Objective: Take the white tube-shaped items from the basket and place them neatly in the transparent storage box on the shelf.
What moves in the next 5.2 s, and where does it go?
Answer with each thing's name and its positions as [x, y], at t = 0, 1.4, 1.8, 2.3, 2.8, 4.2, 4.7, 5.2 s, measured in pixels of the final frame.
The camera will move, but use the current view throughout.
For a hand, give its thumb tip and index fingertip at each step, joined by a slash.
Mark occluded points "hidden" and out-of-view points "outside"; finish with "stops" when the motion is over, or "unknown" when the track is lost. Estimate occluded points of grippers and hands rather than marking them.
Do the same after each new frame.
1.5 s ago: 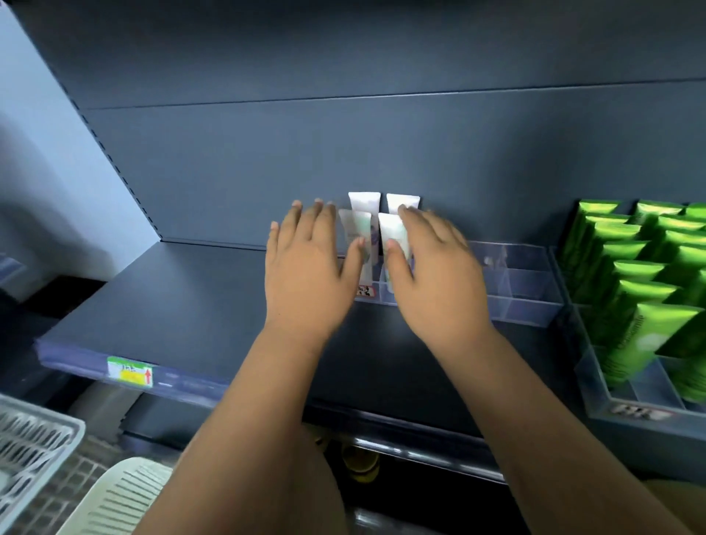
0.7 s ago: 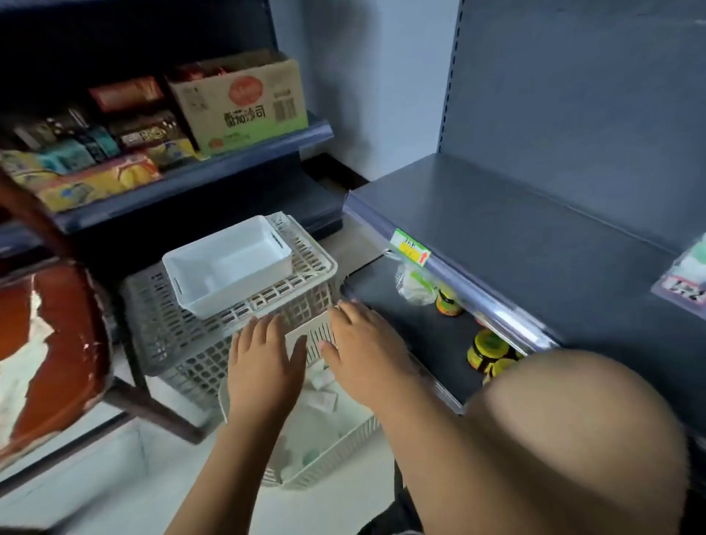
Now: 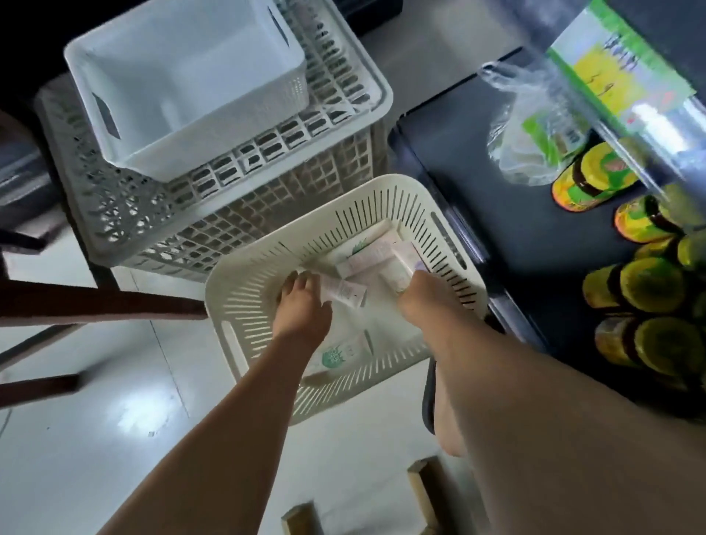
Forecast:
white tube with purple label: [335, 289] [341, 239] [658, 65] hidden hidden hidden hidden hidden
white tube with green label: [397, 277] [392, 205] outside hidden hidden hidden hidden hidden
left hand: [325, 302]/[314, 274] [343, 255]/[347, 253] [553, 132]/[590, 67] unknown
right hand: [411, 294]/[417, 276] [385, 221]/[388, 208] outside unknown

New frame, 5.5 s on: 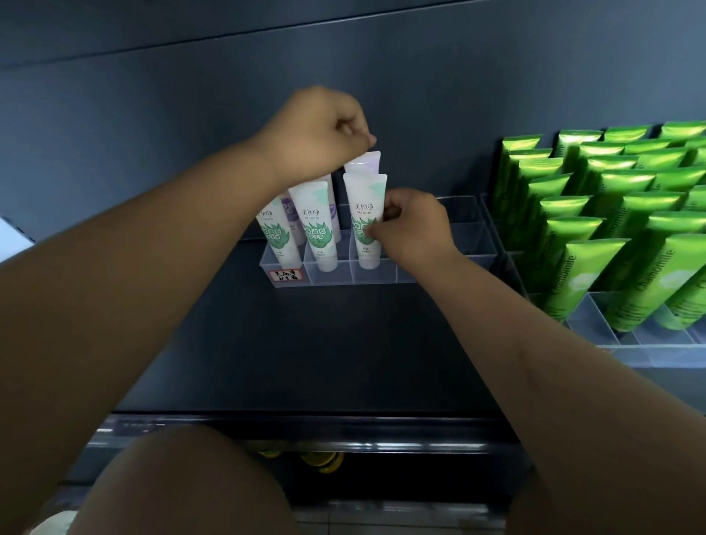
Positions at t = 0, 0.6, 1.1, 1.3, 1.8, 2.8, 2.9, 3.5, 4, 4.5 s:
left hand: [361, 140]/[359, 143] [350, 175]/[345, 167] [170, 302]/[135, 272] outside outside outside outside outside outside outside
right hand: [372, 228]/[373, 216] [372, 221]/[376, 198] [213, 263]/[236, 210] outside outside outside outside outside outside outside

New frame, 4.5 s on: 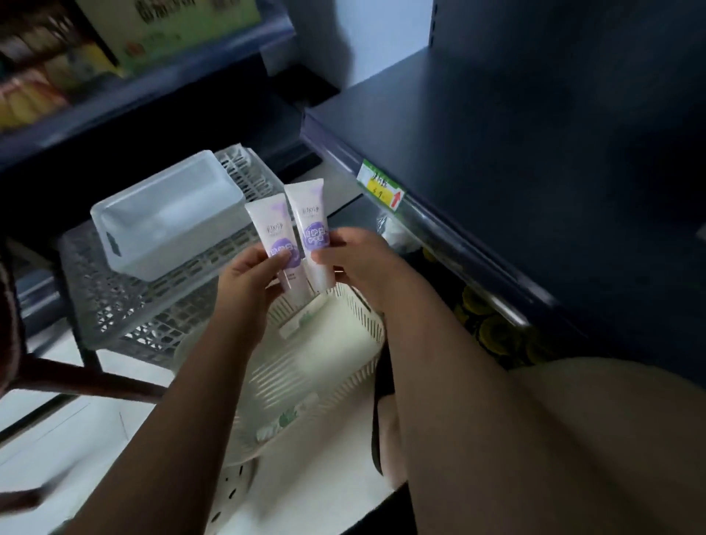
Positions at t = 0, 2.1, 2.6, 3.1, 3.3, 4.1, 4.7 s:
white tube with purple label: [280, 250] outside outside outside outside outside outside
white tube with purple label: [313, 234] hidden outside outside outside outside outside

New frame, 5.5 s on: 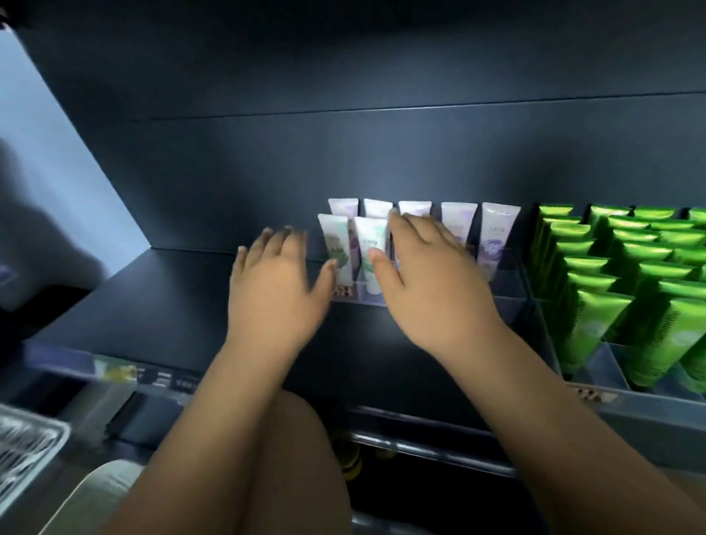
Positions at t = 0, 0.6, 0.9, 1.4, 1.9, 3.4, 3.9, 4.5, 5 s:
white tube with green label: hidden hidden hidden outside outside outside [25, 363] [302, 235] [448, 214]
white tube with green label: hidden hidden hidden outside outside [55, 489] [87, 341] [361, 239] [501, 225]
left hand: [328, 261]/[298, 235] [55, 475]/[25, 487] outside outside outside outside [53, 376]/[41, 350] [307, 246]/[301, 224] [447, 223]/[436, 194]
right hand: [378, 245]/[397, 208] [59, 450]/[84, 396] [84, 512]/[100, 487] outside/[98, 530] outside/[120, 531] [45, 468]/[65, 467] [94, 305]/[96, 313] [386, 184]/[374, 188] [518, 181]/[515, 176]

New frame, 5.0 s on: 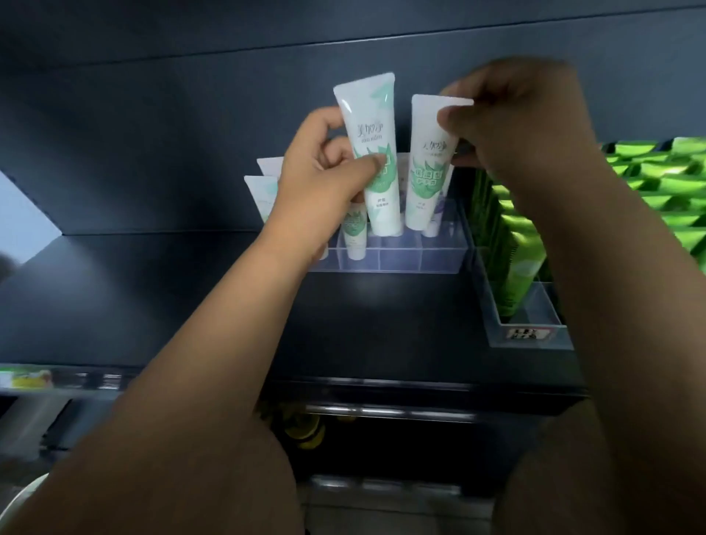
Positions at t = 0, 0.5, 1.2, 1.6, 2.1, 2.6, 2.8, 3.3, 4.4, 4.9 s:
white tube with green label: [263, 193] [263, 193] [263, 193] [263, 193] [263, 193] [263, 193] [263, 193] [263, 193] [266, 211] [260, 210]
white tube with green label: [375, 157] [413, 172] [402, 183] [400, 203] [394, 214] [393, 214] [394, 214] [394, 214] [363, 223] [363, 223]
white tube with green label: [429, 163] [449, 164] [442, 192] [444, 199] [438, 216] [439, 217] [438, 217] [439, 217] [461, 176] [461, 176]
left hand: [377, 168]/[363, 136] [417, 159]/[403, 129] [404, 162]/[398, 145] [398, 182]/[394, 166] [386, 191]/[390, 178] [383, 189]/[392, 179] [383, 188]/[392, 177] [382, 187]/[390, 172] [255, 197]/[249, 164] [262, 206]/[256, 183]
right hand: [446, 113]/[442, 108] [462, 101]/[459, 103] [457, 148]/[449, 137] [462, 147]/[457, 145] [468, 152]/[456, 156] [456, 166]/[442, 165] [461, 160]/[436, 163] [462, 160]/[443, 166] [292, 142]/[280, 147] [284, 155]/[278, 155]

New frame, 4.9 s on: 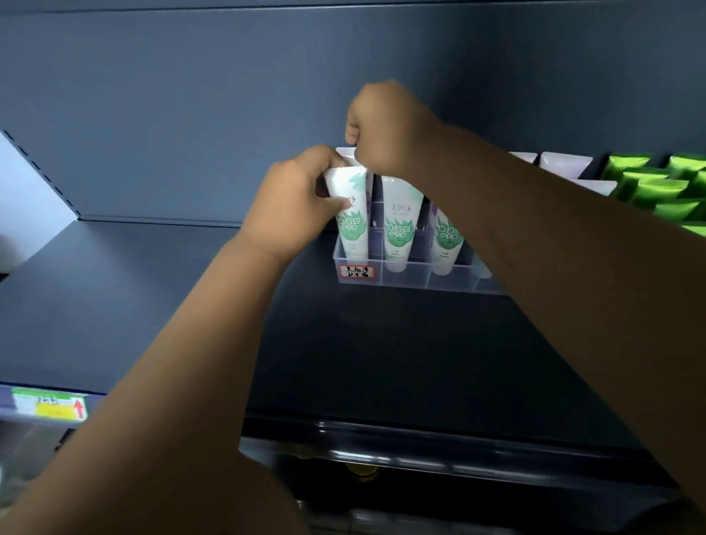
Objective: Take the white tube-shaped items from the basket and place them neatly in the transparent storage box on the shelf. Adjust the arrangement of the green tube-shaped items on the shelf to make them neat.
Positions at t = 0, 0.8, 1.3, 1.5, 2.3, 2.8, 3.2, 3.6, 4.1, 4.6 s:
white tube with green label: [351, 214] [351, 214] [356, 191] stops
white tube with green label: [399, 224] [399, 224] [402, 222] [401, 223] [402, 224] [404, 246] stops
white tube with purple label: [351, 158] [358, 160] [364, 163] stops
white tube with purple label: hidden hidden [400, 162] [406, 163] [417, 162] hidden hidden hidden [410, 162] [410, 162]
white tube with green label: [447, 235] [447, 235] [447, 235] [447, 235] [447, 235] [452, 224] [450, 224] [453, 224] [454, 252] [454, 252]
white tube with green label: [483, 268] [483, 268] [483, 268] [483, 268] [483, 268] [483, 268] [483, 268] [483, 268] [527, 231] [526, 229]
left hand: [344, 207]/[341, 179] [342, 206]/[347, 174] [397, 179]/[389, 151] [405, 183]/[403, 164] [408, 189]/[411, 175] [465, 180]/[464, 158] [455, 183]/[467, 168] [465, 185]/[469, 169] [518, 187]/[530, 165] [505, 183]/[517, 161]
right hand: [374, 145]/[360, 145] [388, 139]/[381, 137] [424, 148]/[416, 148] [424, 154]/[422, 158] [419, 158]/[406, 151] [489, 151]/[476, 146] [478, 157]/[469, 154] [492, 144]/[480, 142] [539, 152]/[523, 150] [522, 159]/[515, 157]

